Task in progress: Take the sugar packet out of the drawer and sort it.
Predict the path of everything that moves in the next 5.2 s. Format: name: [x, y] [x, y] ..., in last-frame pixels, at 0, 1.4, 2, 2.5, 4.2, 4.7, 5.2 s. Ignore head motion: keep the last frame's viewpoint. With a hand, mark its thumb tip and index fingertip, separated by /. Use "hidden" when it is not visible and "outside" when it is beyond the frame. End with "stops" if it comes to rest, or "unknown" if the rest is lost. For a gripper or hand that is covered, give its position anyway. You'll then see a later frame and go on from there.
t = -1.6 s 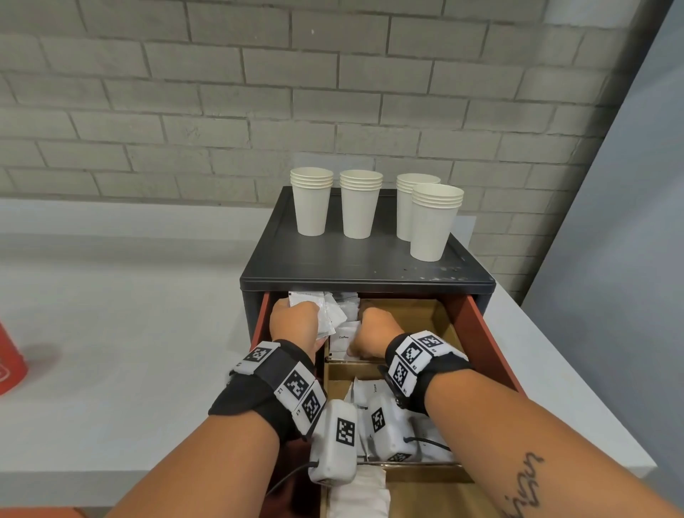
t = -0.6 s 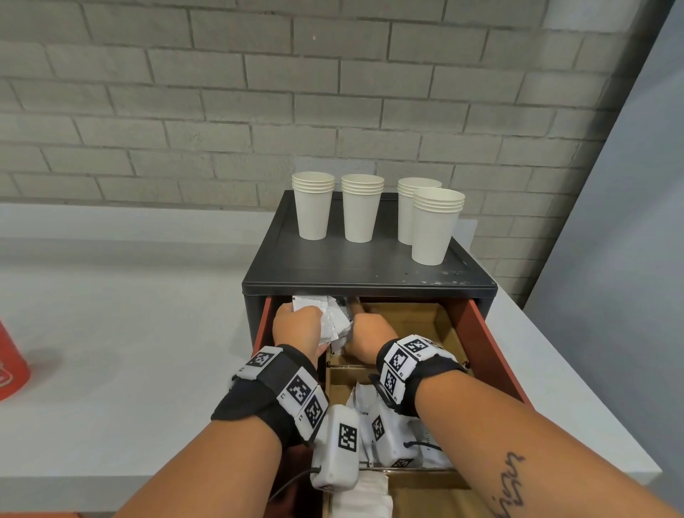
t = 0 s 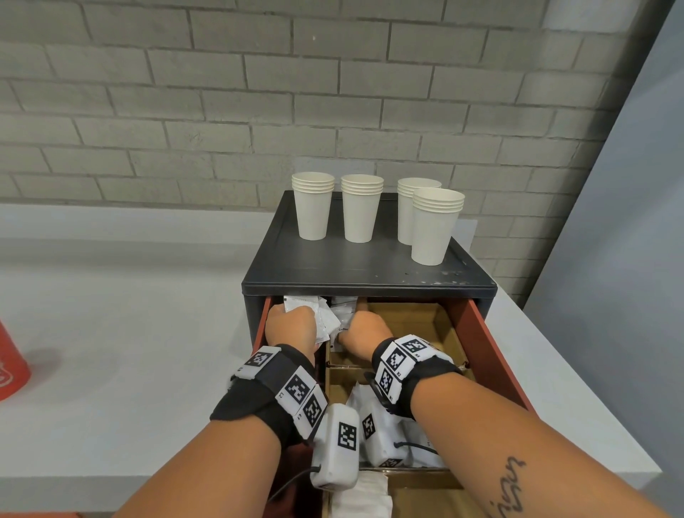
bunch of small white packets: [314, 316] [318, 316] [319, 316] [338, 322] [315, 317] [350, 329] [368, 332]
left hand: [310, 315]/[302, 309] [313, 314]/[302, 305] [311, 317]/[304, 307] [335, 319]/[325, 313] [319, 315]/[310, 312] [344, 333]/[342, 323] [370, 355]/[375, 324]
right hand: [338, 330]/[350, 332] [340, 327]/[347, 325] [350, 346]/[366, 328] [380, 319]/[375, 321] [348, 342]/[363, 347] [370, 315]/[365, 319] [372, 323]/[368, 310]

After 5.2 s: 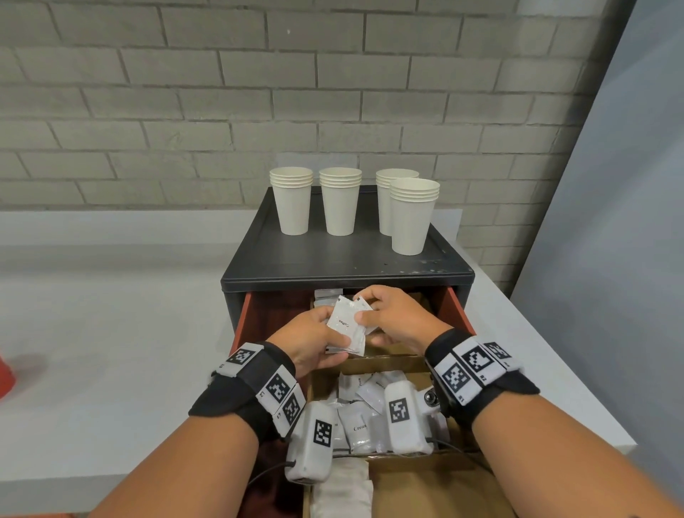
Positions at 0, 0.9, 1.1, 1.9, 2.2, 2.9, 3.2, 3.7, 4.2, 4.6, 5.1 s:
bunch of small white packets: [348, 324] [353, 312] [350, 320] [347, 309] [335, 313] [355, 301] [364, 287] [353, 314] [340, 318] [335, 320] [341, 322]
left hand: [350, 346]/[355, 315] [344, 335]/[347, 314] [349, 335]/[350, 316] [335, 317]/[336, 313] [325, 293]/[346, 300] [330, 296]/[342, 293] [327, 302]/[335, 292] [325, 306]/[342, 293] [345, 331]/[339, 306] [337, 328]/[334, 307] [324, 324]/[323, 319]
right hand: [352, 314]/[349, 302] [374, 280]/[373, 288] [362, 292]/[364, 295] [369, 270]/[370, 273] [341, 325]/[342, 327] [356, 309]/[360, 289] [369, 289]/[367, 268] [350, 315]/[341, 305] [327, 340]/[343, 300] [334, 339]/[336, 328] [338, 333]/[344, 311]

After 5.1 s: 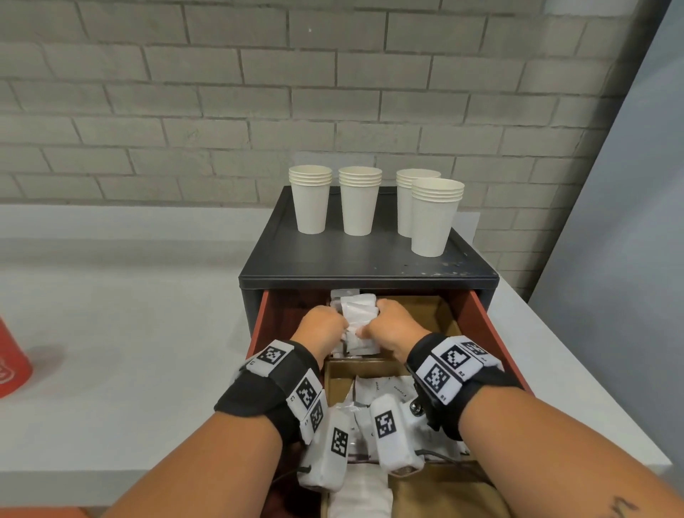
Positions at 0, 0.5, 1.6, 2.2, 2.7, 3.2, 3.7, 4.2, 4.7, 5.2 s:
bunch of small white packets: [359, 323] [346, 337] [341, 330] [353, 342] stops
bunch of small white packets: hidden hidden hidden hidden [377, 421] [377, 421] [377, 421] [364, 424] [387, 418] [403, 354]
left hand: [341, 324]/[339, 319] [336, 301]/[332, 317] [333, 303]/[322, 322] [338, 312]/[329, 308] [366, 367]/[366, 377] [372, 410]/[364, 403] [366, 403]/[386, 379] [384, 399]/[406, 407] [346, 377]/[336, 375] [350, 378]/[333, 363]
right hand: [355, 334]/[361, 312] [351, 356]/[363, 338] [331, 346]/[349, 325] [403, 319]/[378, 308] [407, 354]/[374, 345] [402, 403]/[402, 398] [381, 455]/[380, 385] [352, 458]/[350, 401] [400, 427]/[395, 422] [406, 360]/[399, 354]

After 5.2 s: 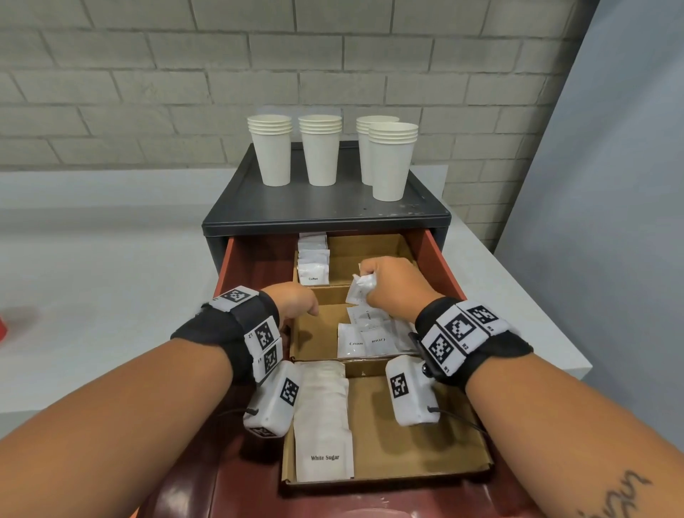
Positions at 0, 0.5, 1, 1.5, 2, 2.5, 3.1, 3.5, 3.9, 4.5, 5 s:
bunch of small white packets: [362, 288] [343, 269] [337, 264] [328, 260] [336, 270] [340, 273] [334, 258] [334, 255] [332, 254] [329, 248] [317, 248]
left hand: [314, 312]/[300, 303] [352, 240]/[367, 253] [336, 256]/[338, 247] [317, 253]/[311, 247] [324, 256]/[323, 252] [344, 277]/[348, 253] [326, 259]/[328, 241] [320, 252]/[320, 245] [314, 249]/[309, 246] [336, 264]/[338, 244] [322, 257]/[311, 243]
right hand: [366, 294]/[359, 289] [332, 282]/[334, 251] [314, 272]/[330, 245] [350, 244]/[344, 244] [339, 253]/[343, 248] [332, 252]/[347, 255] [336, 261]/[337, 256] [342, 256]/[344, 250] [348, 253]/[350, 242] [319, 244]/[334, 242] [352, 249]/[355, 238]

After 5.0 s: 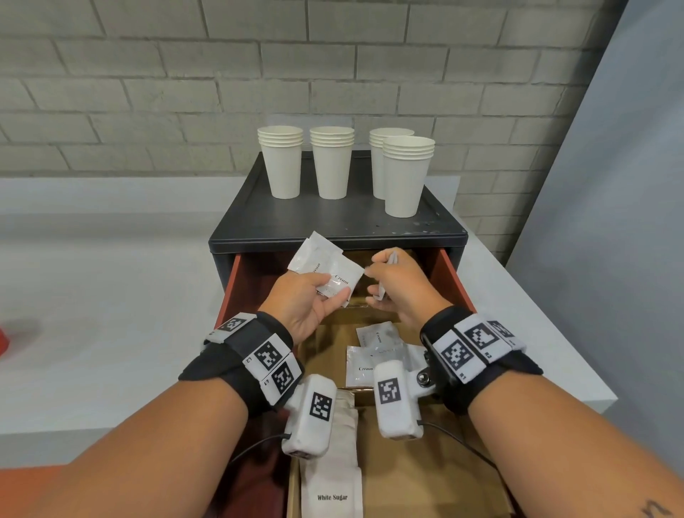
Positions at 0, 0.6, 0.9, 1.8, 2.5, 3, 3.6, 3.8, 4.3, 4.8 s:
bunch of small white packets: [327, 267] [333, 266] [340, 280] [359, 259] [356, 289] [347, 307] [337, 323] [316, 332] stops
left hand: [333, 277]/[321, 261] [324, 258]/[338, 257] [340, 277]/[336, 266] [320, 262]/[321, 259] [356, 287]/[371, 281] [347, 315]/[361, 292] [307, 283]/[316, 297] [310, 275]/[306, 299] stops
right hand: [364, 269]/[367, 257] [348, 281]/[344, 261] [344, 273]/[350, 256] [367, 262]/[372, 238] [344, 275]/[333, 264] [339, 297]/[337, 297] [332, 335]/[338, 320] [318, 346]/[322, 316] [322, 344]/[316, 304] [323, 344]/[323, 284]

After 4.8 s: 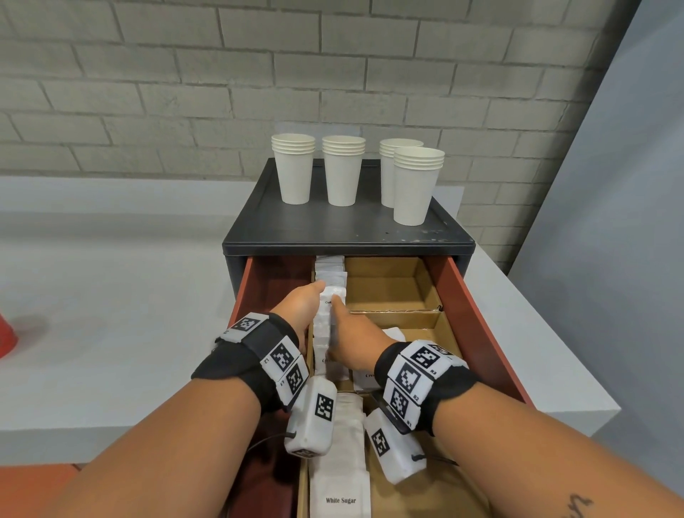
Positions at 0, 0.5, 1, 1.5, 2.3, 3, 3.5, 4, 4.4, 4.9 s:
bunch of small white packets: [323, 336] [322, 336] [326, 340] [334, 349] stops
handful of loose white packets: [366, 380] [366, 380] [366, 380] [368, 365] [386, 314] [352, 298] [345, 292] [342, 294] [341, 288] [338, 288]
left hand: [322, 280]/[312, 302] [325, 284]/[315, 301] [326, 286]/[320, 303] [343, 307]/[321, 307] [335, 284]/[329, 280] [357, 290]/[370, 288] [348, 290]/[347, 271] [335, 272]/[346, 278] [334, 278]/[335, 274] [328, 267]/[343, 275]
right hand: [331, 348]/[331, 289] [330, 340]/[327, 288] [328, 357]/[333, 286] [364, 386]/[364, 345] [373, 315]/[379, 303] [334, 290]/[355, 260] [361, 273]/[357, 271] [372, 256]/[375, 259] [360, 286]/[361, 256] [352, 288]/[341, 288]

